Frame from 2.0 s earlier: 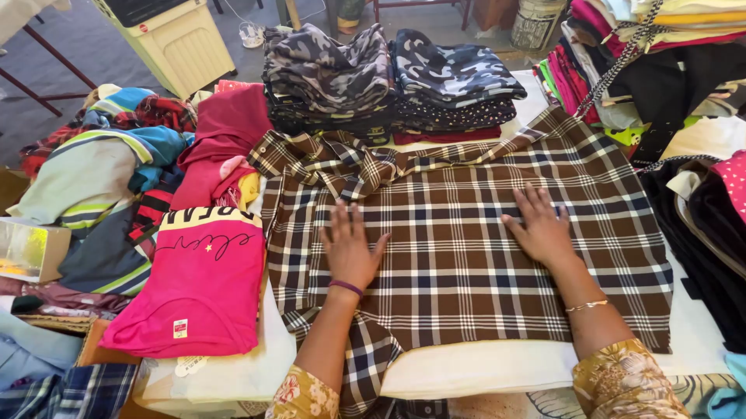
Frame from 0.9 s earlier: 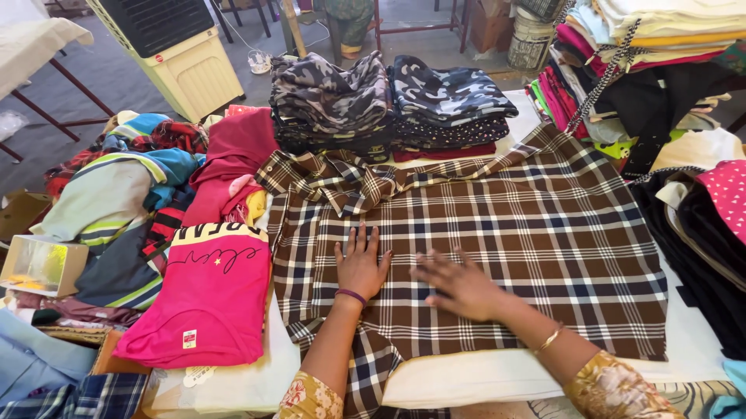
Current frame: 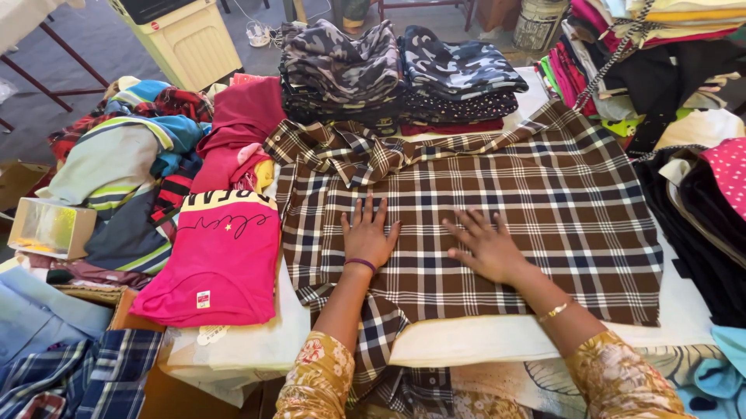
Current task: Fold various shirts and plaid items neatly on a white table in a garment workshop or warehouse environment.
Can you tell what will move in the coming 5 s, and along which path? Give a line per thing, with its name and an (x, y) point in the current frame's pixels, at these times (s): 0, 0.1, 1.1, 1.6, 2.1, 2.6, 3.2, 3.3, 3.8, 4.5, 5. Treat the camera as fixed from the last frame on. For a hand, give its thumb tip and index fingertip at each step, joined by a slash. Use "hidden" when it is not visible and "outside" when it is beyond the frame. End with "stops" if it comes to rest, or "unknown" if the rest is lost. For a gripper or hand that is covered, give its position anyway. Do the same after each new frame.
brown plaid shirt: (462, 225) (462, 225) (476, 213) (467, 194) (468, 188) (461, 182) (461, 182) (462, 180) (446, 178) (452, 182) (452, 182)
left hand: (398, 222)/(383, 197) (393, 229)/(379, 202) (367, 396)/(367, 383) (301, 216)/(286, 178) (316, 216)/(295, 199) (292, 174)/(271, 152) (302, 216)/(296, 214) (298, 200)/(292, 202) (300, 215)/(298, 213) (393, 191)/(399, 182) (408, 184)/(411, 179)
right hand: (454, 248)/(453, 215) (458, 266)/(453, 231) (610, 287)/(610, 270) (621, 193)/(619, 203) (599, 193)/(617, 187) (599, 187)/(610, 189) (595, 189)/(606, 191) (596, 189)/(607, 189) (604, 188)/(615, 198) stops

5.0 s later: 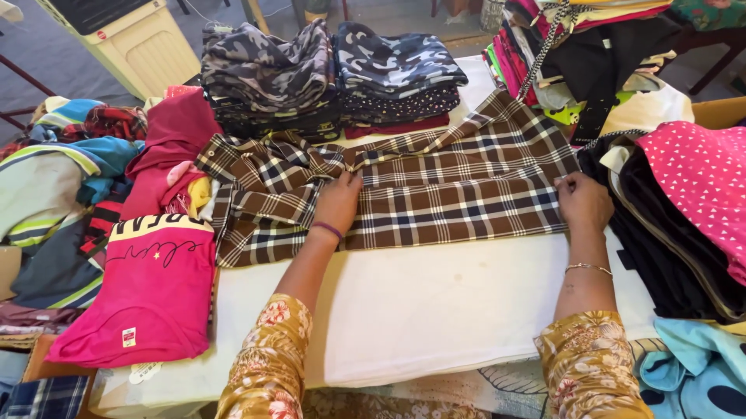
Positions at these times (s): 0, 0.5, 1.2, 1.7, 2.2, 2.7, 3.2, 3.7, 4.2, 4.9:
left hand: (354, 192)/(358, 185) (403, 238)/(401, 205) (406, 241)/(392, 198) (403, 240)/(392, 201) (362, 227)/(361, 191) (345, 200)/(347, 191) (302, 234)/(308, 221) (311, 236)/(315, 220) (285, 224)/(263, 206) (264, 225)/(260, 217)
right hand: (556, 180)/(564, 186) (522, 183)/(538, 169) (493, 185)/(518, 164) (486, 190)/(501, 168) (523, 184)/(545, 169) (404, 233)/(413, 189) (321, 230)/(323, 176) (345, 121)/(339, 116) (552, 64)/(556, 59) (559, 171)/(570, 159)

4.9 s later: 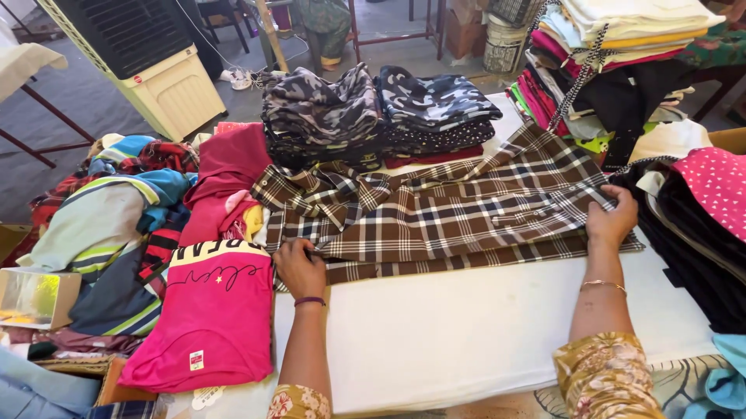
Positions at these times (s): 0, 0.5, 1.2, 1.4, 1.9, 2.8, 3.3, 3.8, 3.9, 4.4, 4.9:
brown plaid shirt: (449, 215) (446, 215) (446, 215) (446, 215) (446, 215) (434, 213) (438, 222) (425, 229) (424, 232) (425, 236) (436, 231)
left hand: (311, 254)/(309, 247) (322, 242)/(315, 220) (370, 259)/(349, 231) (371, 260)/(350, 231) (374, 250)/(354, 225) (337, 157)/(332, 165) (340, 207)/(333, 217) (363, 237)/(352, 233) (361, 236)/(352, 235) (351, 228)/(340, 212) (359, 236)/(354, 227)
right hand: (595, 196)/(606, 185) (543, 194)/(556, 180) (520, 202)/(536, 187) (446, 235)/(446, 210) (503, 204)/(518, 186) (503, 202)/(518, 186) (503, 203)/(511, 185) (472, 192)/(457, 187) (478, 188)/(471, 191) (633, 209)/(629, 209) (523, 230)/(515, 214)

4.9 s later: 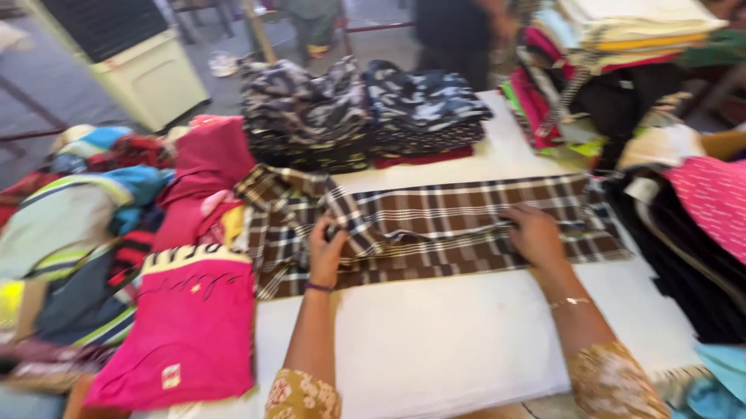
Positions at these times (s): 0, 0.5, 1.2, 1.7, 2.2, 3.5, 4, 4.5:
brown plaid shirt: (425, 230) (434, 237) (465, 254) (436, 241) (439, 236) (425, 245) (418, 253) (429, 244)
left hand: (347, 234)/(343, 224) (339, 209)/(336, 215) (376, 280)/(374, 253) (282, 234)/(249, 218) (275, 200)/(252, 193) (291, 228)/(303, 230) stops
right hand: (511, 230)/(504, 213) (527, 229)/(516, 209) (531, 230)/(520, 207) (541, 226)/(526, 211) (505, 218)/(517, 195) (392, 322)/(394, 291) (566, 318)/(566, 297) (607, 245)/(616, 246)

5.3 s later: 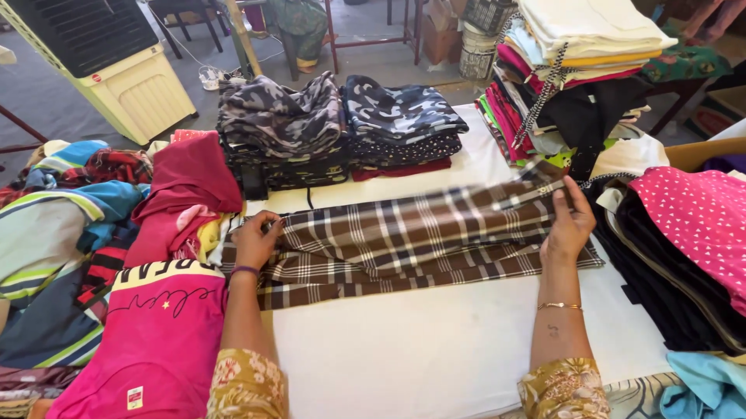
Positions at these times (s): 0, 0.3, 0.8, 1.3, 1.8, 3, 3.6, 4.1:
brown plaid shirt: (414, 240) (407, 241) (412, 238) (418, 238) (418, 238) (413, 241) (401, 238) (329, 253)
left hand: (282, 221)/(279, 221) (289, 222)/(285, 220) (381, 260)/(364, 221) (331, 230)/(329, 206) (282, 245)/(278, 230) (328, 234)/(311, 217) (340, 228)/(332, 208) (302, 226)/(310, 221)
right hand: (545, 194)/(556, 179) (529, 210)/(556, 189) (539, 211)/(570, 183) (399, 279)/(393, 224) (408, 275)/(410, 234) (526, 215)/(559, 204) (538, 211)/(563, 204) (354, 214)/(359, 172)

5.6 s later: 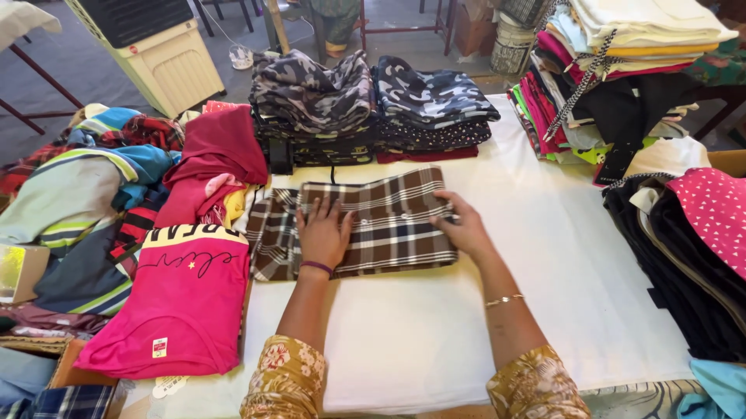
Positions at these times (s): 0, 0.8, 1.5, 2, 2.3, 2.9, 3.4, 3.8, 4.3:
brown plaid shirt: (356, 228) (375, 236) (381, 230) (353, 232) (377, 232) (354, 230) (345, 232) stops
left hand: (350, 213)/(337, 199) (380, 212)/(364, 196) (400, 211)/(393, 195) (401, 234)/(394, 203) (394, 209)/(391, 198) (376, 207)/(373, 192) (355, 215)/(377, 198) (355, 229)/(374, 205) (395, 257)/(383, 223)
right hand: (431, 221)/(435, 194) (436, 217)/(447, 198) (462, 218)/(466, 201) (429, 227)/(425, 206) (405, 235)/(403, 212) (374, 253)/(379, 221) (369, 238)/(371, 205) (378, 234)/(375, 207) (361, 246)/(355, 220)

